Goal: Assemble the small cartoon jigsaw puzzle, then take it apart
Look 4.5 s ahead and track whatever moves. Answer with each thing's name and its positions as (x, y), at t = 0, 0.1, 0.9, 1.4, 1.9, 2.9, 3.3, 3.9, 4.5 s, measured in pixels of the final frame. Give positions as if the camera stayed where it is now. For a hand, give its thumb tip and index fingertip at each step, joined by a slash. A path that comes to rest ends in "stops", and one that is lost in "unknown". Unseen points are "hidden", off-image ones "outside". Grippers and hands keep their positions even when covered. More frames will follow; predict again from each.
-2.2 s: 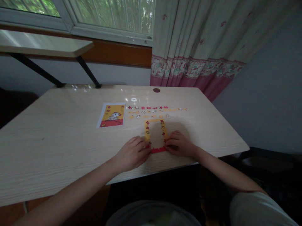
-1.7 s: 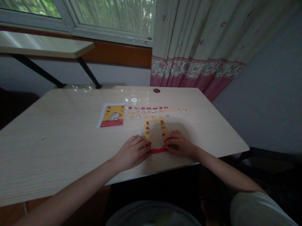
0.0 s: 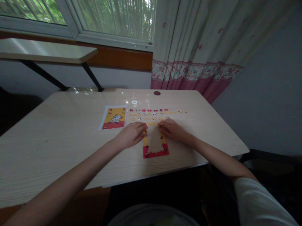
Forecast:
left hand: (145, 135)/(148, 129) (146, 135)/(148, 129) (145, 148)/(146, 126) (145, 149)/(146, 126) (145, 148)/(145, 126) (146, 151)/(146, 127) (145, 151)/(146, 127) (145, 153)/(146, 127) (118, 119)/(116, 112)
right hand: (161, 130)/(158, 126) (161, 131)/(158, 127) (164, 148)/(159, 133) (163, 148)/(159, 135) (165, 140)/(162, 130) (163, 152)/(158, 135) (163, 152)/(158, 136) (163, 152)/(157, 136) (167, 135)/(164, 126)

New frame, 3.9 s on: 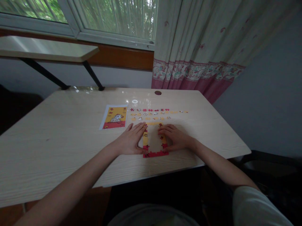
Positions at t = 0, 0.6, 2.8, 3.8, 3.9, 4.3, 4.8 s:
left hand: (146, 153)/(147, 127) (119, 119)/(117, 112) unknown
right hand: (164, 152)/(158, 136) (168, 136)/(165, 126) (167, 136)/(163, 130) stops

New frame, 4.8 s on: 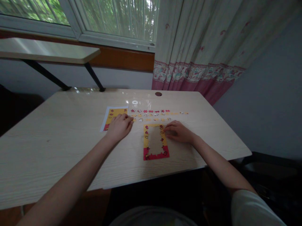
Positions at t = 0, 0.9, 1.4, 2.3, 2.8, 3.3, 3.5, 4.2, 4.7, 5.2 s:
small yellow puzzle piece: (134, 120) (135, 120) (150, 118) (150, 127) stops
left hand: (133, 122)/(132, 120) (135, 122)/(134, 122) (150, 120)/(148, 120) (142, 127)/(144, 126) (143, 129)/(148, 128) (144, 130)/(149, 129) (142, 128)/(147, 127) (143, 130)/(148, 130) (141, 130)/(149, 130) (141, 128)/(147, 127)
right hand: (167, 136)/(163, 131) (167, 135)/(164, 131) (154, 122)/(155, 118) (152, 129)/(152, 127) (153, 130)/(152, 127) (152, 129)/(152, 127) (154, 129)/(153, 128) (155, 129)/(154, 129) (164, 129)/(161, 126) (165, 125)/(163, 122)

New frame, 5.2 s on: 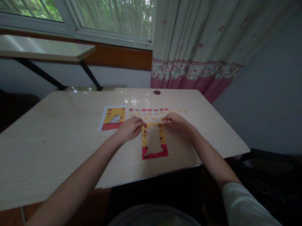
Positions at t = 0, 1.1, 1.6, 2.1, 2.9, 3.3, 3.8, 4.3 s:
small yellow puzzle piece: (147, 119) (147, 118) (151, 126) (149, 125) (153, 127) stops
left hand: (139, 127)/(146, 126) (146, 118)/(146, 119) (149, 127)/(148, 127) (145, 126)/(147, 126) (147, 130)/(150, 128) stops
right hand: (164, 123)/(162, 121) (167, 118)/(166, 119) (153, 128)/(152, 127) (157, 125)/(157, 125) (156, 127)/(157, 127) (156, 128)/(156, 127) (156, 129)/(156, 129) (156, 126)/(155, 124)

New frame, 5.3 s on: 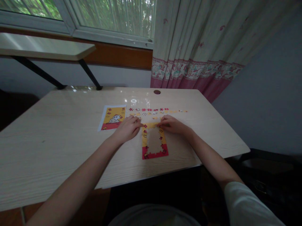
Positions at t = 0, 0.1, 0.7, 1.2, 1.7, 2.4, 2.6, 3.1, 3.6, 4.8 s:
small yellow puzzle piece: (168, 112) (168, 112) (168, 112) (168, 112) (168, 112) (168, 113) (169, 113) (152, 124) (153, 124) (155, 125)
left hand: (139, 127)/(144, 127) (139, 127)/(144, 127) (139, 127)/(145, 127) (138, 126)/(142, 126) (136, 126)/(140, 127) (137, 126)/(140, 127) (136, 126)/(140, 126) (151, 125)/(151, 127) (151, 125)/(151, 128) (149, 130)/(156, 128)
right hand: (162, 127)/(158, 127) (161, 127)/(158, 127) (161, 129)/(160, 128) (162, 129)/(160, 128) (164, 122)/(163, 123) (167, 114)/(167, 113) (167, 113)/(168, 113) (152, 126)/(154, 125) (155, 126)/(155, 122) (159, 127)/(158, 125)

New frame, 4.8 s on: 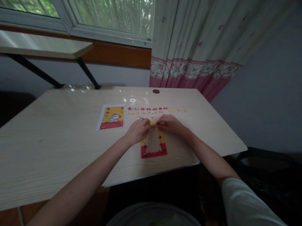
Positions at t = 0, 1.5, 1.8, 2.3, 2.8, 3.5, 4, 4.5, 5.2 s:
yellow puzzle piece with red mark: (152, 117) (152, 117) (152, 117) (152, 117) (153, 118) (151, 119) (148, 124) (149, 126) (147, 130)
left hand: (148, 130)/(155, 128) (142, 130)/(142, 123) (142, 130)/(142, 123) (141, 128)/(142, 123) (141, 127)/(142, 123) (143, 123)/(145, 123) (145, 122)/(146, 125) (141, 124)/(143, 125) (140, 131)/(144, 132)
right hand: (158, 126)/(157, 125) (158, 125)/(157, 124) (158, 125)/(158, 124) (158, 124)/(157, 124) (156, 117)/(155, 116) (152, 120)/(153, 119) (151, 123)/(151, 123) (152, 127)/(153, 127) (152, 130)/(152, 130)

